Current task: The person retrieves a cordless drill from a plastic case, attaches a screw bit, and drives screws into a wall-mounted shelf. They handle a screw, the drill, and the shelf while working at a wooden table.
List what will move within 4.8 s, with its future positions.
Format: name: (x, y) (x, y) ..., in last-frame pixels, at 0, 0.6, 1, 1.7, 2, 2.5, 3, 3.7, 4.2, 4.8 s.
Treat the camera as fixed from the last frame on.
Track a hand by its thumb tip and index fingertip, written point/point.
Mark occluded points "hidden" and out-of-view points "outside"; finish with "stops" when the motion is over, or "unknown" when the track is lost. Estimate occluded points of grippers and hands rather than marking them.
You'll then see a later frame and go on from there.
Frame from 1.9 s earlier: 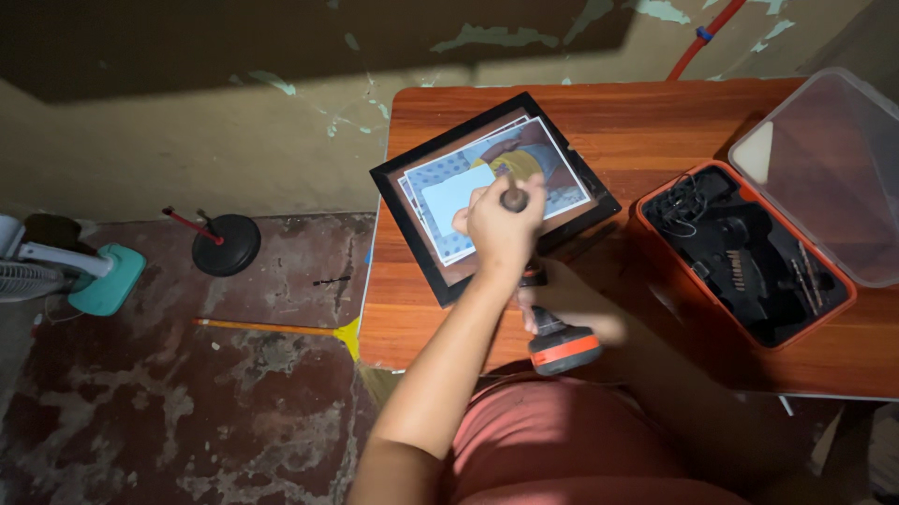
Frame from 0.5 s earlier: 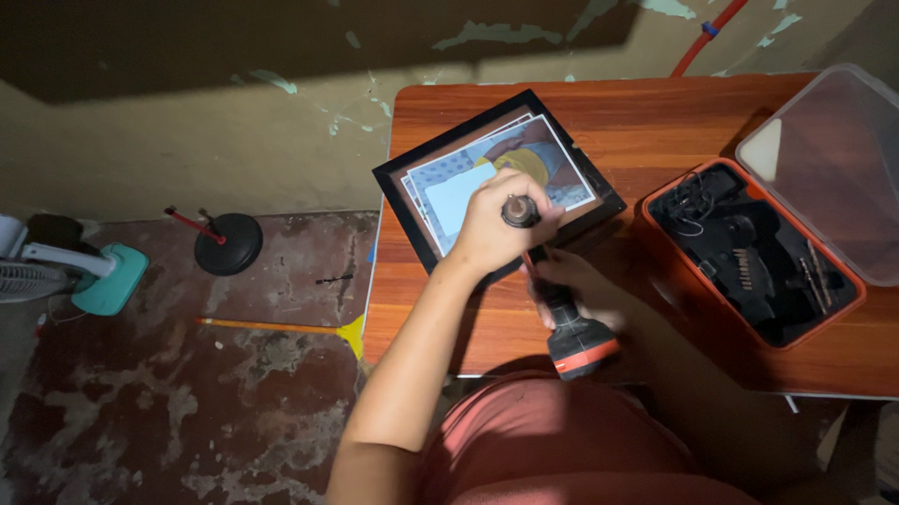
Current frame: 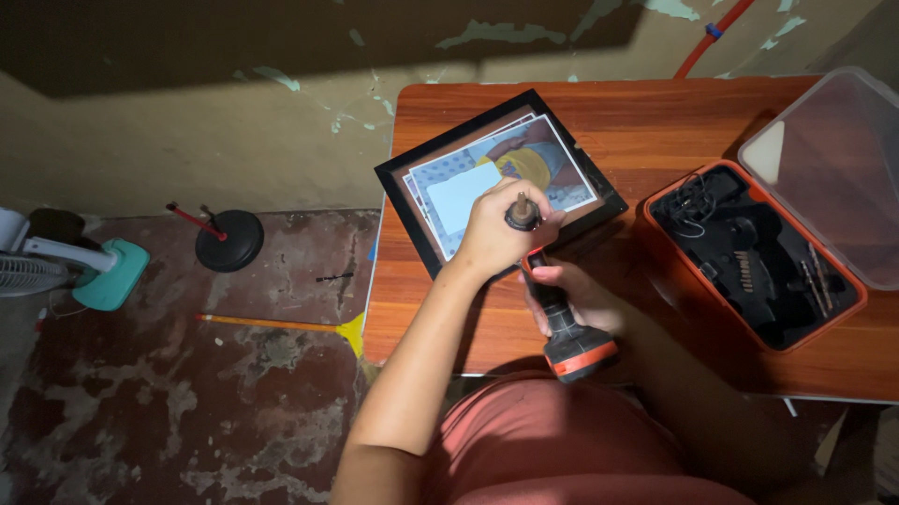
orange and black cordless drill: (548, 286) (548, 289) (547, 290) (554, 276) (555, 278) (554, 277) (535, 301) (551, 305) (549, 287) (549, 294)
left hand: (561, 224)/(541, 214) (554, 234)/(543, 220) (554, 234)/(541, 221) (521, 220)/(516, 205) (520, 227)/(519, 213) (523, 229)/(504, 200) (548, 262)/(576, 218) (562, 232)/(543, 242) (582, 205)/(548, 197) (559, 247)/(542, 241)
right hand: (538, 271)/(525, 280) (533, 271)/(523, 281) (531, 269)/(524, 280) (542, 264)/(542, 266) (543, 263)/(539, 270) (549, 260)/(546, 264) (546, 271)/(511, 305) (560, 277)/(522, 303) (539, 279)/(532, 276) (537, 325)/(525, 297)

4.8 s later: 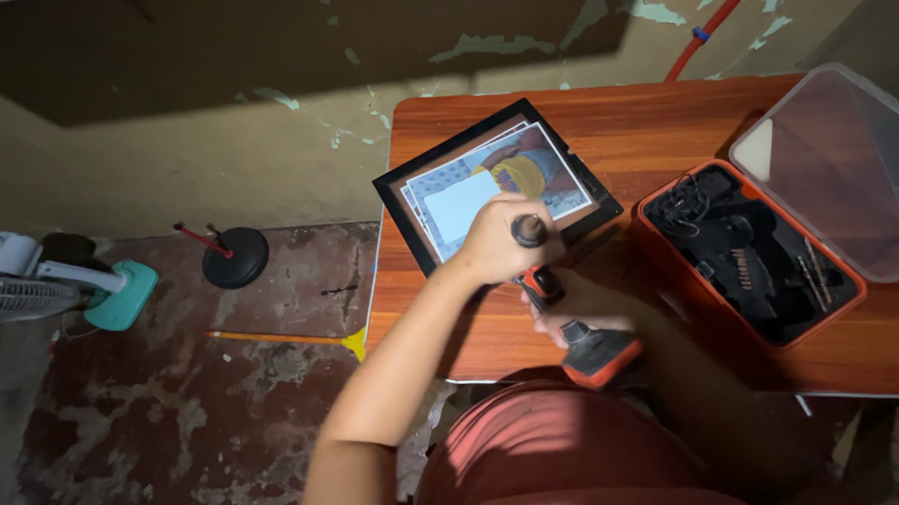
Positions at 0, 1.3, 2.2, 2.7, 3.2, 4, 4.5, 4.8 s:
orange and black cordless drill: (549, 295) (540, 309) (543, 307) (545, 306) (551, 291) (549, 290) (548, 278) (529, 261)
left hand: (557, 248)/(539, 243) (534, 279)/(526, 259) (529, 283)/(529, 265) (542, 260)/(531, 255) (534, 246)/(528, 209) (517, 232)/(518, 216) (535, 235)/(503, 164) (539, 209)/(524, 184)
right hand: (539, 326)/(527, 300) (537, 341)/(520, 313) (544, 342)/(526, 318) (539, 338)/(529, 321) (535, 318)/(535, 297) (537, 322)/(532, 298) (531, 300)/(527, 275) (517, 281)/(513, 267)

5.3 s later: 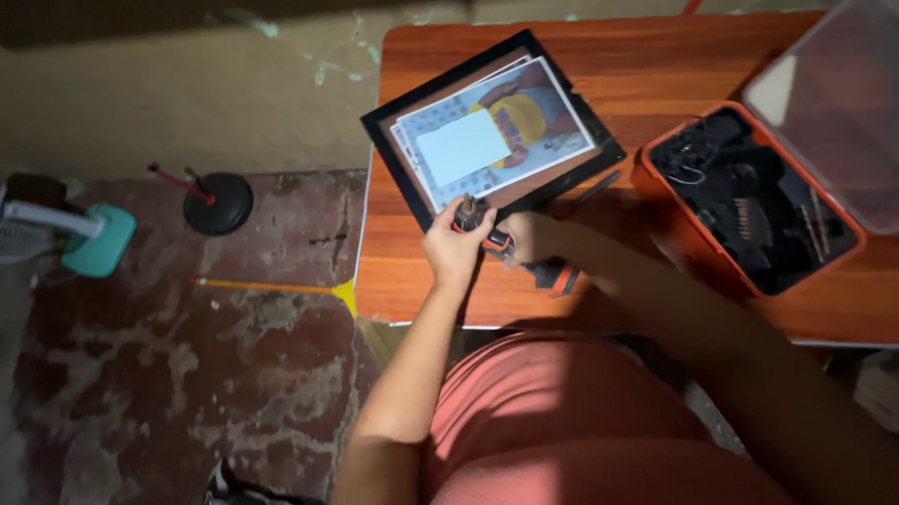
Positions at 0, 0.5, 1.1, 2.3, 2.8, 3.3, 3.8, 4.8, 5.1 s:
orange and black cordless drill: (503, 245) (487, 253) (472, 250) (483, 242) (480, 247) (479, 248) (480, 254) (488, 259) (493, 265)
left hand: (492, 211)/(466, 199) (488, 238)/(462, 234) (466, 254)/(452, 226) (475, 237)/(467, 242) (469, 235)/(464, 245) (480, 227)/(449, 231) (477, 248)/(468, 252) stops
right hand: (507, 269)/(496, 245) (510, 267)/(490, 246) (470, 271)/(450, 222) (460, 280)/(455, 256) (463, 285)/(461, 266) (480, 277)/(472, 258) (480, 285)/(473, 262) (489, 288)/(487, 270) (490, 293)/(485, 274)

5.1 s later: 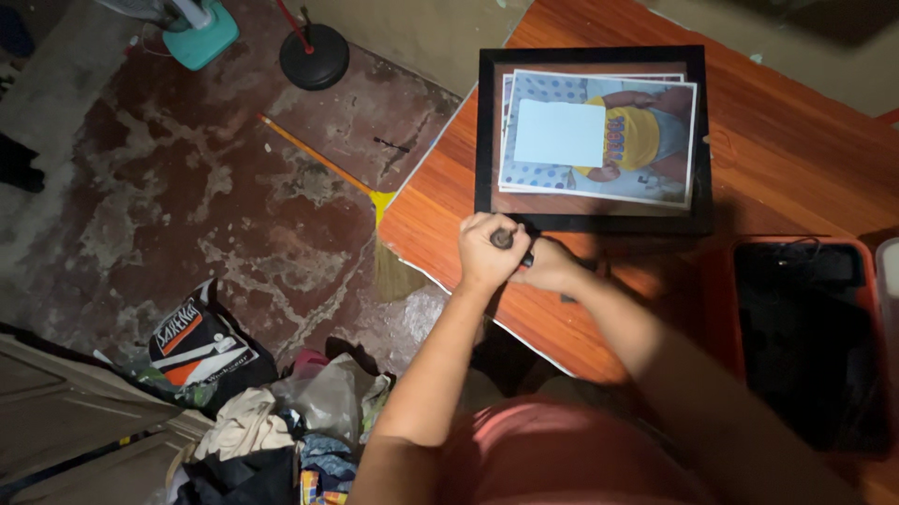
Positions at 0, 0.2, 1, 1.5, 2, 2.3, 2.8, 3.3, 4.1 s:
orange and black cordless drill: (524, 257) (531, 260) (711, 210) (897, 280) outside outside (891, 419) (864, 410) outside
small black screw: hidden hidden hidden hidden hidden (657, 307) (649, 304) (716, 280) outside
left hand: (523, 229)/(513, 232) (543, 226)/(527, 228) (756, 161)/(755, 126) outside (842, 234)/(866, 193) (647, 290)/(661, 295) (630, 301)/(645, 299) (637, 287)/(654, 282) outside
right hand: (506, 280)/(511, 260) (505, 275)/(505, 250) (672, 210)/(692, 184) outside/(857, 249) (873, 349)/(868, 305) (849, 386)/(859, 356) (846, 422)/(852, 393) (828, 409)/(844, 366) outside

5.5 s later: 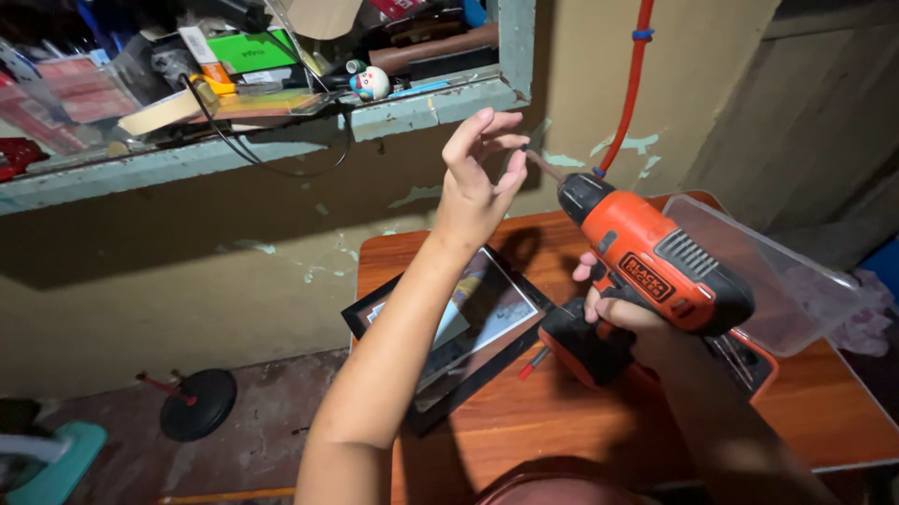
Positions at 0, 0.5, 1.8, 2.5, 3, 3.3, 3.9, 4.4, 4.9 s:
orange and black cordless drill: (635, 281) (658, 271) outside outside outside outside outside outside outside
small black screw: (521, 150) (515, 128) outside outside outside outside outside outside outside
left hand: (523, 157)/(486, 113) (514, 142)/(513, 108) outside outside outside outside outside outside outside
right hand: (603, 305)/(591, 254) (620, 299)/(604, 250) outside outside outside outside outside outside outside

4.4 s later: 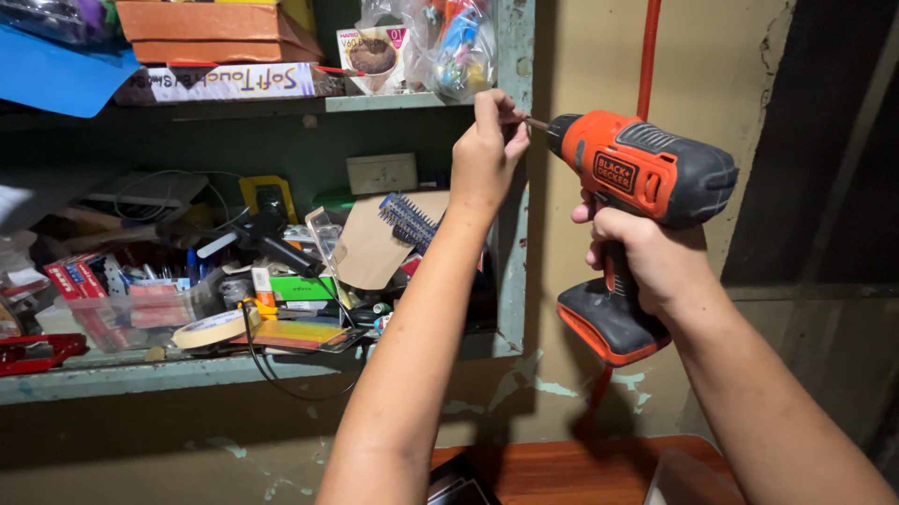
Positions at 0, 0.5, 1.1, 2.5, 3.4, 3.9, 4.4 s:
orange and black cordless drill: (628, 208) (634, 205) (631, 194) (631, 201) (603, 194) (593, 193) (585, 190)
left hand: (523, 126)/(504, 104) (524, 130)/(507, 106) (521, 129)/(501, 109) (484, 133)/(477, 98) (481, 167)/(477, 154) (486, 180)/(477, 160) (485, 183)/(472, 166)
right hand: (601, 227)/(587, 194) (601, 218)/(587, 206) (584, 210)/(583, 192) (602, 219)/(584, 193) (579, 214)/(565, 189) (570, 211)/(560, 186) (551, 201)/(552, 177)

